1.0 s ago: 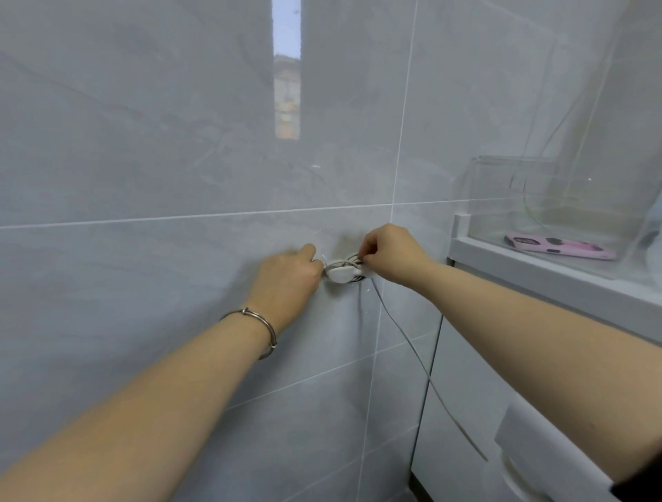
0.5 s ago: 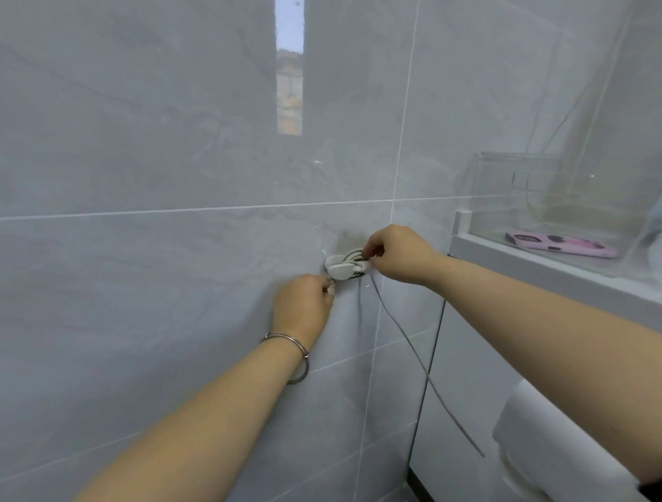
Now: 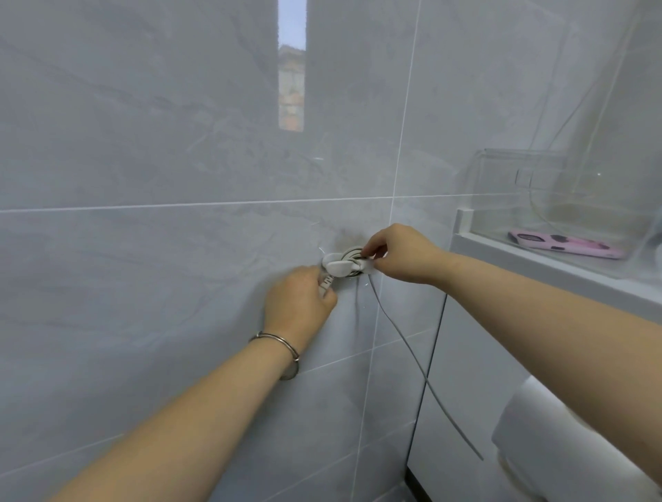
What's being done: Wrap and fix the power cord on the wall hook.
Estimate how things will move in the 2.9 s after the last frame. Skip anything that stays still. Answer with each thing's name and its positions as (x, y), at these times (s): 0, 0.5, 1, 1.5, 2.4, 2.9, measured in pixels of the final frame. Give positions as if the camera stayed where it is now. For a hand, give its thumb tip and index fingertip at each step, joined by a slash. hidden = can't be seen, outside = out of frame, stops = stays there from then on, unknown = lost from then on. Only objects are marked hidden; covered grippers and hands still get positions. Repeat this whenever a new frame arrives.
left hand: (326, 283)/(320, 286) (322, 231)/(325, 211) (336, 255)/(352, 223) (333, 287)/(362, 258) (340, 274)/(372, 243) (336, 279)/(365, 251)
right hand: (373, 258)/(362, 254) (357, 257)/(347, 241) (381, 238)/(377, 240) (379, 244)/(405, 230) (383, 259)/(386, 261) (373, 284)/(376, 287)

